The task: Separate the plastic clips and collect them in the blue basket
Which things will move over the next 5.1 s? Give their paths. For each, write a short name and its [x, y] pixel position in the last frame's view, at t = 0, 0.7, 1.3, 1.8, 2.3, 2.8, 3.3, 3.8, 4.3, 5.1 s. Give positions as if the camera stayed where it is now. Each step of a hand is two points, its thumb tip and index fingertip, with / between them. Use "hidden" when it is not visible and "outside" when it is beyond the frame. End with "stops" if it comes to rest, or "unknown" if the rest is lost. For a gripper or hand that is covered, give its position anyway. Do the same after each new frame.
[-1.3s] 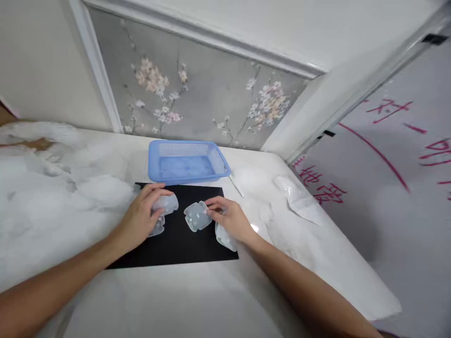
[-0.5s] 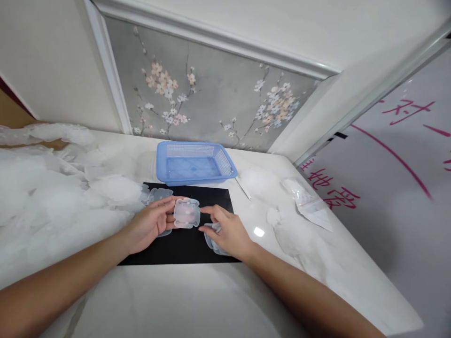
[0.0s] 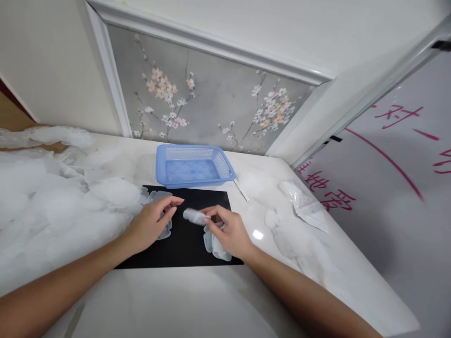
bunch of translucent plastic clips: [217, 244] [224, 236] [216, 245] [228, 231] [227, 235] [212, 243] [230, 238] [232, 239] [232, 240] [195, 169]
translucent plastic clip: [195, 217] [203, 213] hidden hidden hidden hidden hidden hidden hidden hidden
translucent plastic clip: hidden [185, 216] [184, 218] [201, 214] [199, 215] hidden hidden hidden hidden hidden
translucent plastic clip: hidden hidden hidden [160, 237] [171, 225] [178, 223] [197, 222] [198, 223] [197, 223] [168, 158]
left hand: [176, 206]/[183, 205] [185, 209]/[190, 209] [177, 197]/[190, 202] [167, 222]/[174, 214] [179, 205]/[172, 212] [171, 194]/[182, 201] [146, 210]/[148, 206] [153, 208]/[160, 212] [171, 214]/[170, 203] [171, 220]/[179, 210]
right hand: [205, 218]/[205, 221] [213, 211]/[207, 206] [199, 229]/[193, 209] [209, 210]/[208, 214] [209, 211]/[210, 216] [197, 229]/[189, 217] [205, 219]/[206, 225] [207, 219]/[204, 224] [205, 220]/[204, 226] [189, 161]/[191, 160]

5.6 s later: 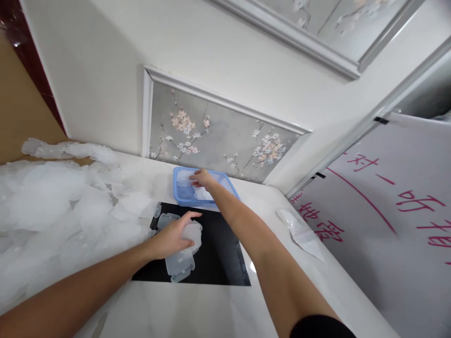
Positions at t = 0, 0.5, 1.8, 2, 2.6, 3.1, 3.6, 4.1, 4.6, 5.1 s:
translucent plastic clip: [185, 177] [209, 213] [220, 229] [220, 229] [220, 229] [230, 246] [236, 243] [237, 245] [237, 243] [239, 240]
translucent plastic clip: hidden hidden hidden hidden hidden [201, 236] [215, 230] [215, 231] [218, 228] [223, 223]
left hand: [192, 243]/[203, 218] [192, 237]/[202, 224] [189, 238]/[202, 223] [187, 238]/[202, 223] [187, 237]/[203, 222] [201, 231]/[202, 224] [199, 220]/[200, 222] [198, 223]/[200, 224] [195, 225]/[199, 220] [193, 231]/[200, 221]
right hand: [188, 175]/[190, 175] [213, 203]/[215, 206] [232, 217]/[225, 218] [232, 217]/[226, 217] [229, 218]/[225, 217] [222, 227]/[221, 231] [225, 226]/[222, 223] [228, 229]/[222, 227] [230, 230]/[225, 225] [230, 221]/[230, 223]

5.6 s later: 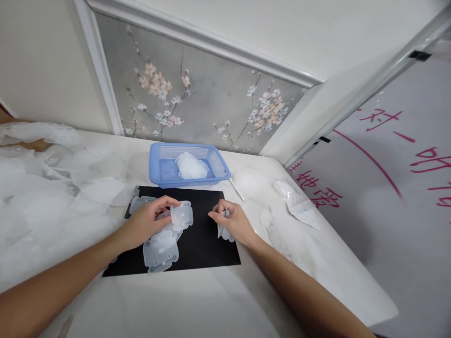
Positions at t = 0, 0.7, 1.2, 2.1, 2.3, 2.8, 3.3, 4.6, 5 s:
stack of translucent plastic clips: [161, 247] [162, 248] [164, 242] [170, 237] [171, 236] [168, 235] [168, 238] [178, 216] [179, 212]
translucent plastic clip: [182, 215] [184, 217] [195, 212] hidden hidden hidden hidden hidden hidden
translucent plastic clip: hidden hidden hidden [186, 224] [187, 221] [200, 212] [200, 213] hidden hidden
bunch of translucent plastic clips: [225, 228] [218, 235] [224, 231] [222, 240] [218, 241] [228, 230] [228, 230] [214, 234] [213, 238]
left hand: [175, 218]/[180, 208] [175, 223]/[183, 206] [174, 222]/[181, 198] [177, 231]/[185, 202] [178, 230]/[187, 205] [174, 231]/[185, 211] [177, 229]/[180, 226] [180, 221]/[183, 197] [174, 200]/[185, 197]
right hand: [209, 212]/[226, 217] [203, 220]/[194, 219] [210, 212]/[202, 210] [201, 219]/[201, 207] [195, 222]/[194, 218] [211, 209]/[208, 206] [211, 209]/[211, 202] [203, 220]/[205, 214] [203, 219]/[200, 220]

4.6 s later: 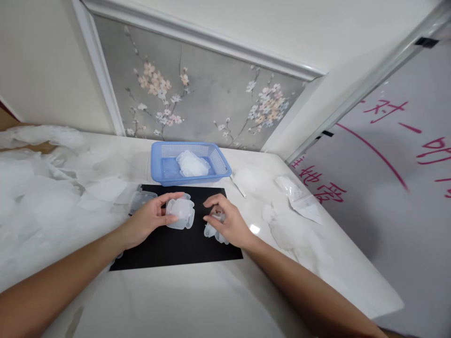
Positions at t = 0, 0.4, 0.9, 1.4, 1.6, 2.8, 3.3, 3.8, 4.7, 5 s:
bunch of translucent plastic clips: [216, 230] [215, 233] [218, 226] [209, 241] [210, 237] [211, 177] [187, 165] stops
translucent plastic clip: hidden hidden [181, 209] [185, 220] [188, 218] hidden hidden hidden hidden hidden
translucent plastic clip: hidden hidden hidden hidden hidden hidden [170, 146] [190, 220] [194, 227] [194, 226]
left hand: [182, 217]/[184, 194] [175, 197]/[187, 194] [174, 197]/[185, 191] [189, 232]/[193, 202] [179, 236]/[191, 197] [186, 262]/[181, 272] [184, 219]/[182, 228] [191, 222]/[185, 232] [185, 228]/[183, 237] [190, 227]/[184, 234]
right hand: [205, 216]/[207, 210] [204, 214]/[202, 216] [207, 209]/[223, 215] [194, 225]/[193, 216] [199, 219]/[196, 213] [194, 163]/[193, 154] [173, 146]/[181, 149] [186, 223]/[191, 228] [188, 229]/[189, 239] [190, 228]/[190, 236]

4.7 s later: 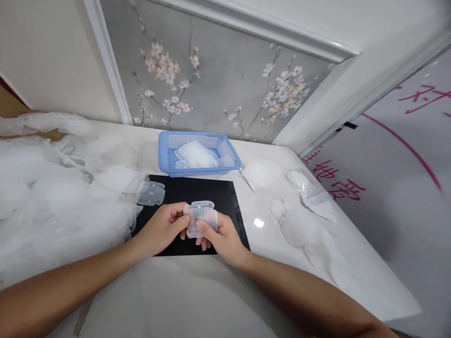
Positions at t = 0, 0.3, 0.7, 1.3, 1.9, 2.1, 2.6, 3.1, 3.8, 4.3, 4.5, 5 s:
translucent plastic clip: [201, 219] [201, 217] [202, 216] [195, 204] hidden hidden hidden hidden hidden hidden hidden hidden
translucent plastic clip: [151, 193] [151, 193] [151, 193] [151, 193] [151, 193] [151, 193] [154, 202] [204, 201] [203, 202] [204, 201] [204, 201] [210, 199]
stack of translucent plastic clips: hidden hidden hidden hidden hidden hidden [121, 234] [152, 211] [152, 220] [168, 210] [173, 202] [177, 205]
left hand: [192, 219]/[190, 228] [197, 219]/[191, 225] [196, 216]/[192, 224] [187, 197]/[181, 216] [134, 194]/[143, 191] [132, 221]/[136, 203] [103, 252]/[131, 224] [150, 196]/[163, 182] [164, 207]/[160, 213] [177, 195]/[178, 192] [177, 200]/[180, 187] [180, 208]/[181, 192]
right hand: [196, 221]/[196, 230] [197, 219]/[196, 227] [198, 217]/[198, 227] [192, 212]/[198, 212] [304, 244]/[303, 230] [266, 223]/[262, 215] [150, 202]/[155, 199] [209, 207]/[203, 194] [217, 216]/[207, 182] [217, 214]/[209, 180] [214, 214]/[208, 180] [213, 193]/[223, 199]

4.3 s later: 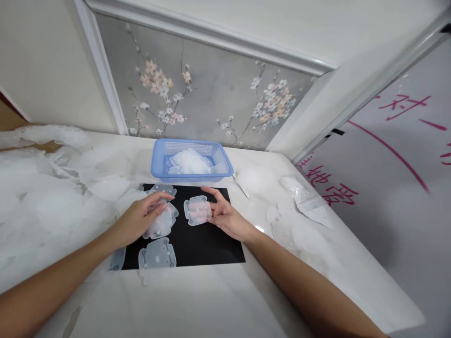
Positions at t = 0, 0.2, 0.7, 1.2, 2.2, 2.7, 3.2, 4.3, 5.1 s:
translucent plastic clip: [197, 210] [198, 210] [204, 208] [205, 209] [217, 209] [224, 217] [218, 212] hidden hidden
stack of translucent plastic clips: [161, 220] [166, 212] [170, 215] [172, 216] hidden hidden hidden hidden hidden
translucent plastic clip: hidden hidden hidden hidden [172, 208] [171, 206] [176, 214] [180, 221] [178, 218]
left hand: [170, 204]/[172, 201] [170, 210]/[173, 197] [173, 218]/[175, 201] [161, 190]/[178, 201] [158, 192]/[178, 195] [155, 188]/[173, 189] [151, 188]/[179, 194] [175, 236]/[189, 212] [175, 230]/[186, 204]
right hand: [210, 223]/[202, 189] [207, 223]/[201, 189] [206, 202]/[217, 208] [210, 207]/[208, 198] [204, 206]/[211, 210] [211, 200]/[208, 195] [200, 213]/[203, 204] [193, 232]/[189, 237] [193, 236]/[182, 233]

